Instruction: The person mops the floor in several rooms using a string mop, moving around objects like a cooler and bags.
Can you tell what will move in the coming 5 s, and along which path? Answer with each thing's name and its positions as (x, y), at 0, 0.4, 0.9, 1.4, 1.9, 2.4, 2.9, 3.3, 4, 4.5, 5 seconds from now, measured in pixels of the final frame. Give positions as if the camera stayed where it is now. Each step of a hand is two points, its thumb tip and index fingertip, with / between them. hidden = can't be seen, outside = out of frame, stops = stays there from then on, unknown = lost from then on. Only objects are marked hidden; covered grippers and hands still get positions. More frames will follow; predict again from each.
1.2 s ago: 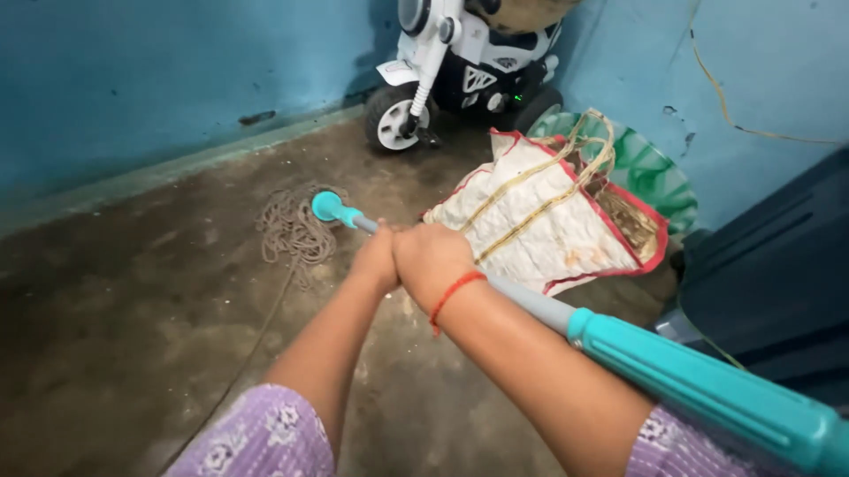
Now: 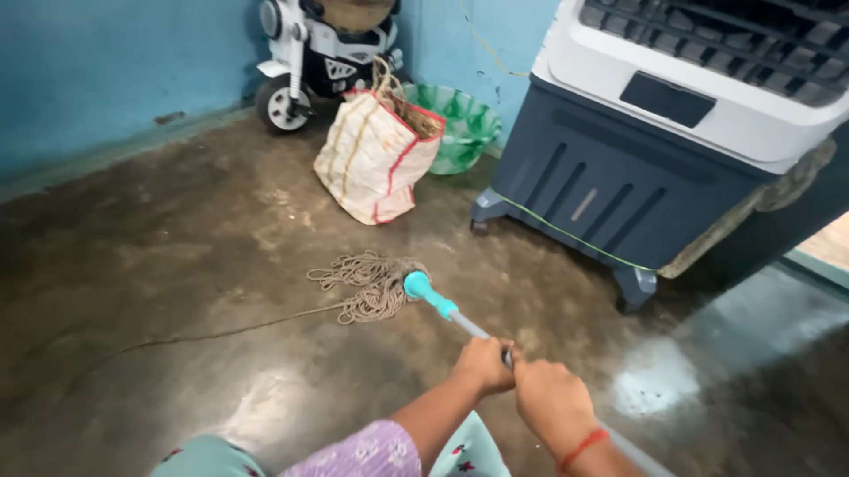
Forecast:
string mop with teal and grey handle: (444, 307) (442, 233) (438, 207) (347, 274) (182, 299) (19, 247) outside outside outside outside outside
left hand: (517, 356)/(510, 356) (498, 286)/(485, 255) (485, 255)/(486, 228) (411, 312)/(406, 287) (277, 321)/(271, 298) (128, 272)/(123, 248) (91, 278)/(89, 261) (120, 363)/(97, 338) (96, 459)/(89, 434) outside outside
right hand: (531, 377)/(519, 356) (497, 265)/(497, 268) (498, 242)/(494, 238) (424, 314)/(420, 309) (278, 317)/(276, 314) (116, 251)/(120, 256) (45, 252)/(47, 254) (74, 363)/(84, 366) outside/(77, 467) outside outside

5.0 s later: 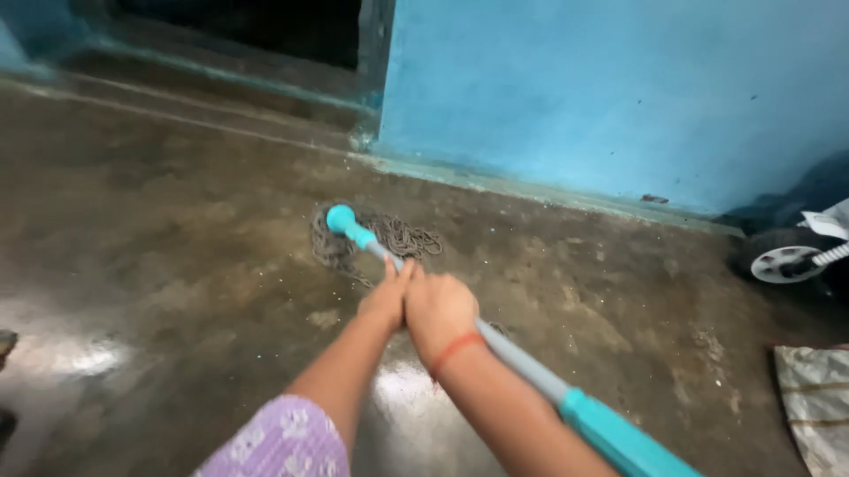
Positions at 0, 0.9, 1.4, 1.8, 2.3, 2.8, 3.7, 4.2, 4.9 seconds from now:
string mop with teal and grey handle: (362, 237) (432, 390) (385, 273) (344, 195) (343, 277) (420, 396) (453, 219) (240, 194) (327, 381)
left hand: (415, 303)/(417, 269) (511, 450)/(513, 426) (442, 339)/(443, 302) (398, 250)/(399, 221) (410, 356)/(404, 309) (491, 428)/(491, 418) (506, 274)/(508, 261) (295, 254)/(294, 235) (429, 457)/(428, 441)
right hand: (424, 298)/(423, 293) outside (447, 334)/(448, 331) (402, 247)/(403, 232) (413, 356)/(410, 351) outside (510, 283)/(510, 284) (289, 260)/(293, 248) outside

